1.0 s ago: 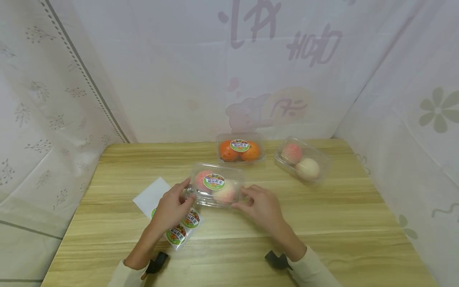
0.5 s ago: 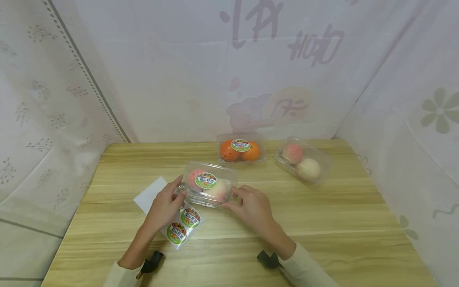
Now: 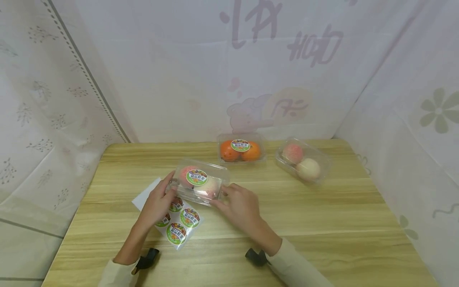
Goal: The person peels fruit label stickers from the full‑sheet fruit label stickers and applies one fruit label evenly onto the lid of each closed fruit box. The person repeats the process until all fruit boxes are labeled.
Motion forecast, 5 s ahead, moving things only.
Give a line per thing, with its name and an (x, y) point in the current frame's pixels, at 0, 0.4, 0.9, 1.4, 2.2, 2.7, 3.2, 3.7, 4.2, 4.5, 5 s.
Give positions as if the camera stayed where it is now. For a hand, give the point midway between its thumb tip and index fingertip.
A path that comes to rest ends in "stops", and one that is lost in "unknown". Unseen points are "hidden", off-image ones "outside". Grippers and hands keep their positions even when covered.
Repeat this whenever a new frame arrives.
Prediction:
clear plastic box of two peaches: (199, 183) (194, 181) (190, 176) (188, 171) (188, 163) (188, 160) stops
left hand: (182, 179) (175, 178) (173, 179) (173, 177) (176, 168) (177, 164) (176, 163) (173, 164) (198, 172) (231, 175) (259, 170)
right hand: (223, 197) (218, 193) (216, 184) (217, 177) (218, 168) (218, 166) (219, 163) (225, 167) (259, 176) (285, 172) (321, 167)

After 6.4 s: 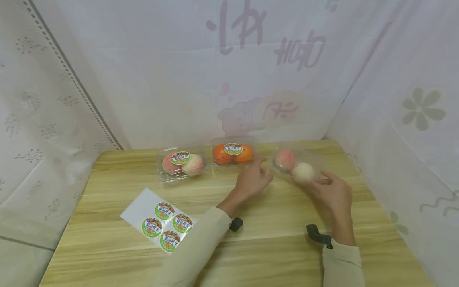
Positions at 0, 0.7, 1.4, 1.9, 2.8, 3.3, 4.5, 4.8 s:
clear plastic box of two peaches: (296, 167) (294, 173) (293, 176) (291, 182) (285, 188) (280, 189) (256, 189) (250, 189)
left hand: (277, 166) (282, 169) (282, 175) (281, 179) (275, 185) (269, 187) (242, 190) (235, 190)
right hand: (323, 176) (325, 182) (325, 183) (323, 187) (318, 190) (312, 190) (289, 189) (282, 190)

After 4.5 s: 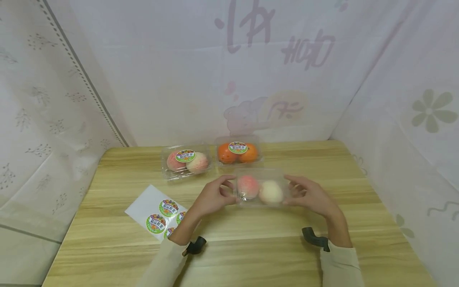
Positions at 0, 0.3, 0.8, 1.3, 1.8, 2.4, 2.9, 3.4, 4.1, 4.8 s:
clear plastic box of two peaches: (260, 189) (254, 189) (247, 189) (242, 189) (240, 191) stops
left hand: (247, 189) (239, 189) (231, 189) (227, 190) (225, 192) (223, 194) (223, 194) (223, 195) (214, 191) (169, 192)
right hand: (293, 189) (287, 190) (279, 190) (275, 191) (272, 193) stops

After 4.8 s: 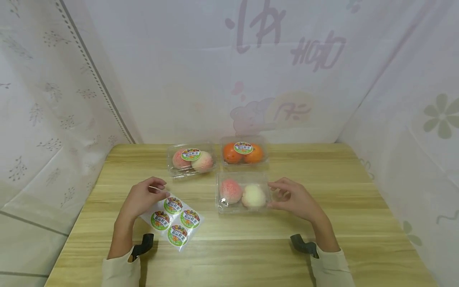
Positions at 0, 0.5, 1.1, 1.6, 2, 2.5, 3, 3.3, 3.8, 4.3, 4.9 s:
white sheet of fruit label stickers: (166, 213) (166, 213) (167, 214) (166, 217) (168, 209) (179, 199) (192, 186) (194, 182) (204, 176) (217, 180) (228, 180)
round green fruit label sticker: (161, 221) (161, 221) (160, 221) (160, 224) (159, 216) (170, 208) (184, 197) (187, 197) (198, 190) (210, 189) (223, 187)
left hand: (174, 190) (157, 195) (154, 210) (153, 209) (154, 205) (166, 190) (182, 179) (186, 175) (199, 169) (214, 167) (227, 168)
right hand: (276, 196) (276, 196) (277, 197) (277, 197) (277, 196) (277, 195) (278, 194) (279, 192) (266, 183) (241, 184) (235, 181)

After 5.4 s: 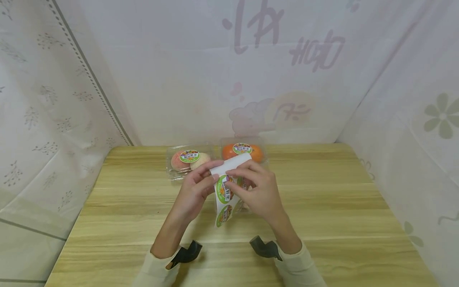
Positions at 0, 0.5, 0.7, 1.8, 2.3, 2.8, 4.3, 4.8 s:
white sheet of fruit label stickers: (230, 184) (231, 186) (232, 186) (234, 191) (232, 187) (226, 180) (200, 186) (178, 196)
round green fruit label sticker: (225, 190) (227, 190) (228, 191) (228, 193) (226, 191) (225, 189) (230, 187) (236, 186)
left hand: (229, 170) (229, 172) (229, 172) (230, 176) (225, 173) (218, 174) (188, 187) (166, 200)
right hand: (235, 181) (235, 182) (236, 182) (239, 185) (240, 186) (242, 186) (248, 189) (255, 187)

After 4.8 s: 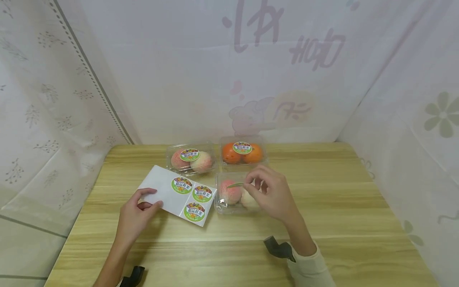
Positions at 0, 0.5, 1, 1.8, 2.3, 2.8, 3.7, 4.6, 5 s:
white sheet of fruit label stickers: (178, 195) (165, 204) (160, 203) stops
round green fruit label sticker: (236, 185) (235, 186) (237, 185) (243, 184) (246, 182) (247, 184) (244, 188) (241, 177) (242, 175)
left hand: (166, 198) (152, 205) (147, 204) (155, 194) (186, 187) (223, 189) (250, 186) (245, 175) (244, 173)
right hand: (254, 186) (254, 186) (256, 186) (261, 185) (265, 184) (266, 184) (259, 187) (250, 185) (249, 186)

